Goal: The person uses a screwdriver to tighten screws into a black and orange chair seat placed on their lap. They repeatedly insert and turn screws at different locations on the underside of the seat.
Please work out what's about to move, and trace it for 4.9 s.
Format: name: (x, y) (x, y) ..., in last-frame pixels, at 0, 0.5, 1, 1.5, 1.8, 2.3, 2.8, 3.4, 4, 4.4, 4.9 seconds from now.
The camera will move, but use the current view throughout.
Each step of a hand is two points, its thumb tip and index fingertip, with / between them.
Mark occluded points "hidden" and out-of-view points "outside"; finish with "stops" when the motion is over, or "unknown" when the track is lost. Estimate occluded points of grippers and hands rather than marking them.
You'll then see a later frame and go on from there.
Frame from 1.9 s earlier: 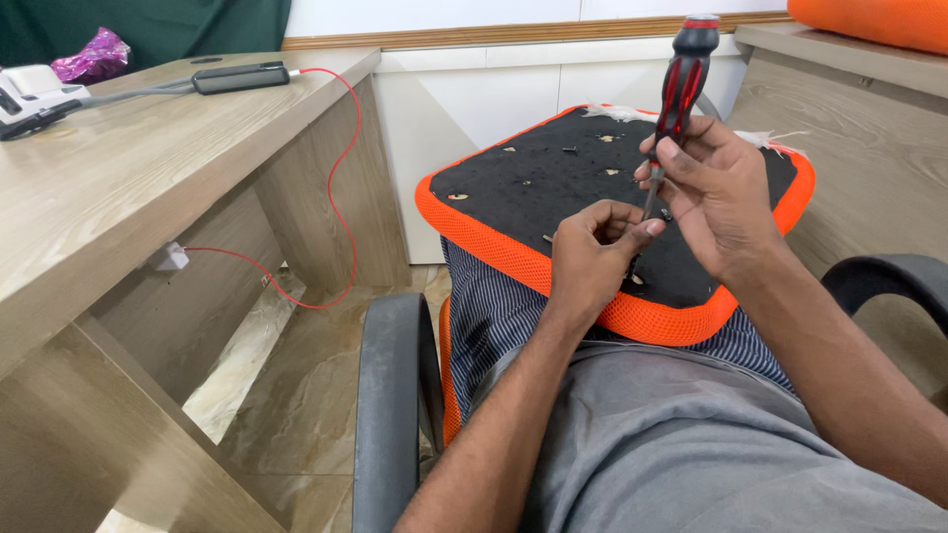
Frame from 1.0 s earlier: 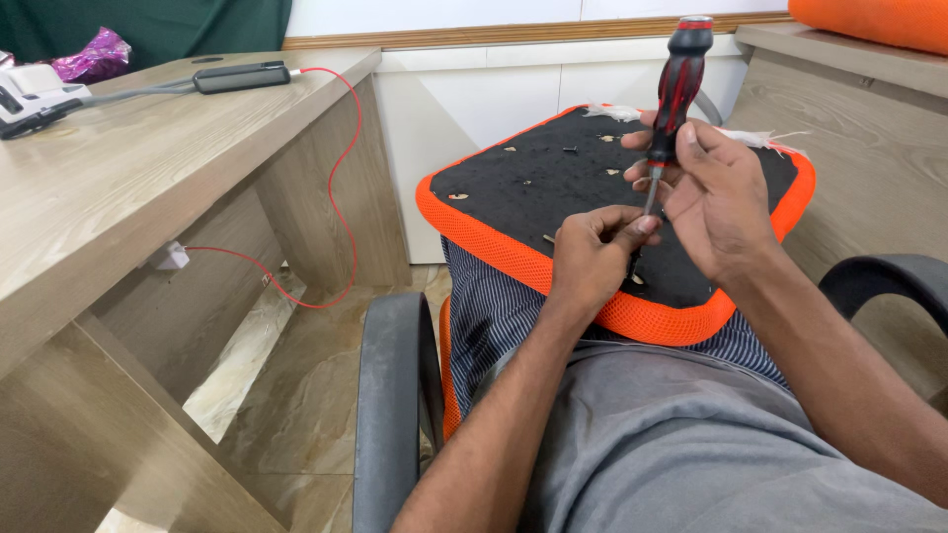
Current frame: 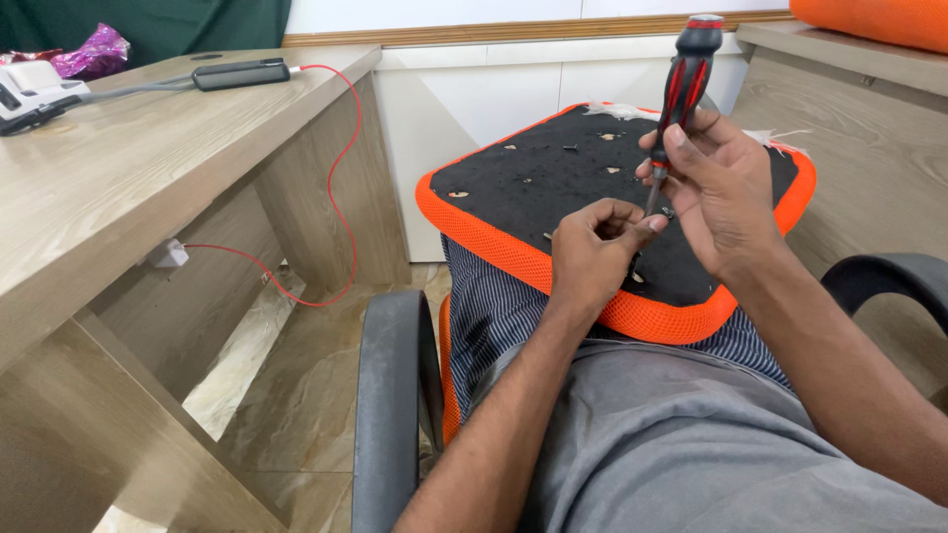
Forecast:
red and black screwdriver: (675, 116) (676, 115) (674, 118) (672, 120) (678, 118) (679, 119) (682, 119) (670, 119) (654, 121) (667, 119) (662, 123)
right hand: (673, 129)/(669, 115) (679, 133)/(673, 117) (695, 126)/(653, 125) (700, 124)/(648, 122) (679, 130)/(667, 121) (702, 116)/(657, 114) (703, 114)/(661, 116) (702, 115)/(657, 120) (679, 127)/(649, 129) (671, 135)/(668, 128) (690, 124)/(652, 121)

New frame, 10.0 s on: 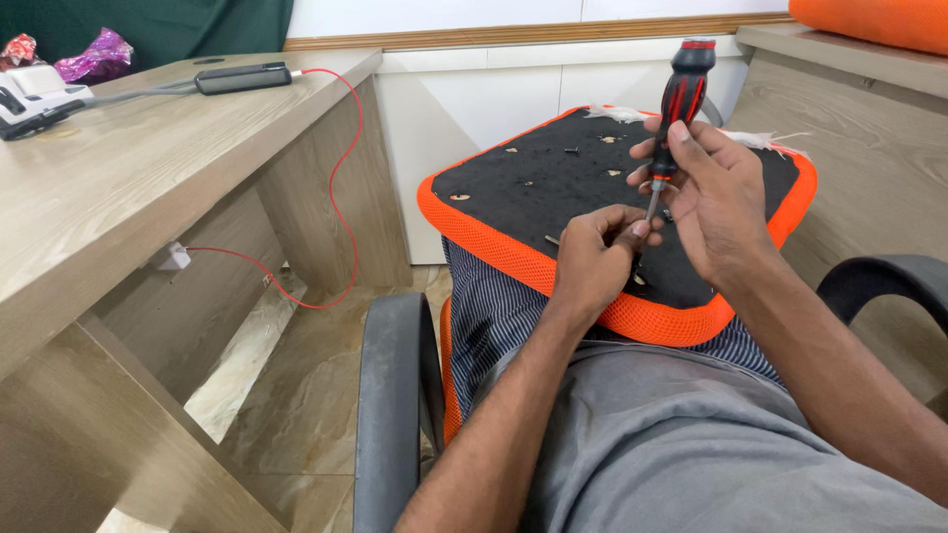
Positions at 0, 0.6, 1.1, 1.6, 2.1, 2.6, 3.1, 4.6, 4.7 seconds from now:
left hand: (647, 222)/(656, 221) (650, 222)/(652, 225) (646, 226)/(648, 229) (655, 228)/(640, 231) (656, 230)/(639, 227) (653, 228)/(645, 228) (653, 229)/(652, 228) (654, 227)/(637, 227) (649, 230)/(639, 227)
right hand: (682, 128)/(654, 127) (678, 129)/(650, 122) (671, 132)/(644, 128) (669, 132)/(646, 130) (670, 132)/(649, 126) (678, 130)/(650, 134) (672, 135)/(648, 137) (654, 142)/(635, 137) (655, 142)/(637, 138)

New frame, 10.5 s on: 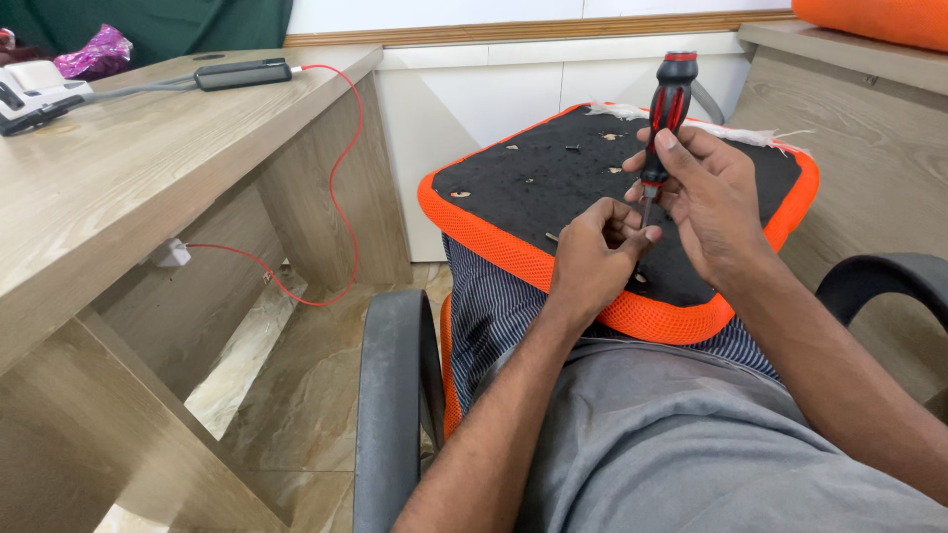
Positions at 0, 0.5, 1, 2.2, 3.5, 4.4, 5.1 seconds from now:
right hand: (668, 135)/(643, 142) (668, 139)/(644, 137) (664, 143)/(643, 141) (660, 140)/(643, 140) (666, 140)/(640, 147) (707, 131)/(648, 126) (719, 128)/(663, 122)

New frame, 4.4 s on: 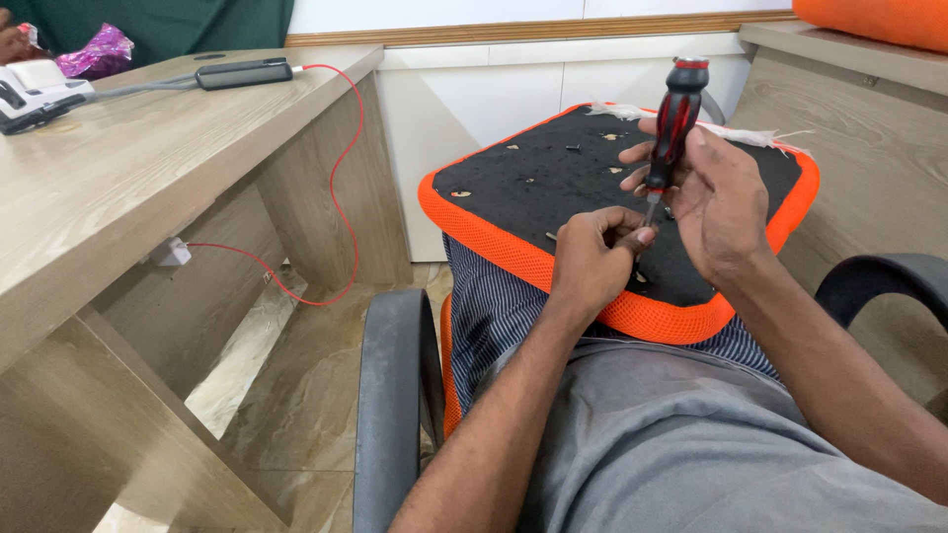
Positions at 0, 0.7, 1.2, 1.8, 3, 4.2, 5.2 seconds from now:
red and black screwdriver: (668, 144) (673, 146) (671, 148) (667, 149) (683, 148) (761, 185) (765, 158)
left hand: (650, 231)/(650, 227) (652, 229)/(648, 229) (666, 238)/(651, 237) (657, 231)/(660, 237) (660, 225)/(662, 229) (518, 246)/(527, 222) (500, 223)/(475, 231)
right hand: (706, 131)/(648, 127) (718, 129)/(662, 122) (655, 160)/(659, 134) (662, 167)/(645, 161) (683, 157)/(666, 152) (761, 168)/(769, 165) (771, 145)/(773, 144)

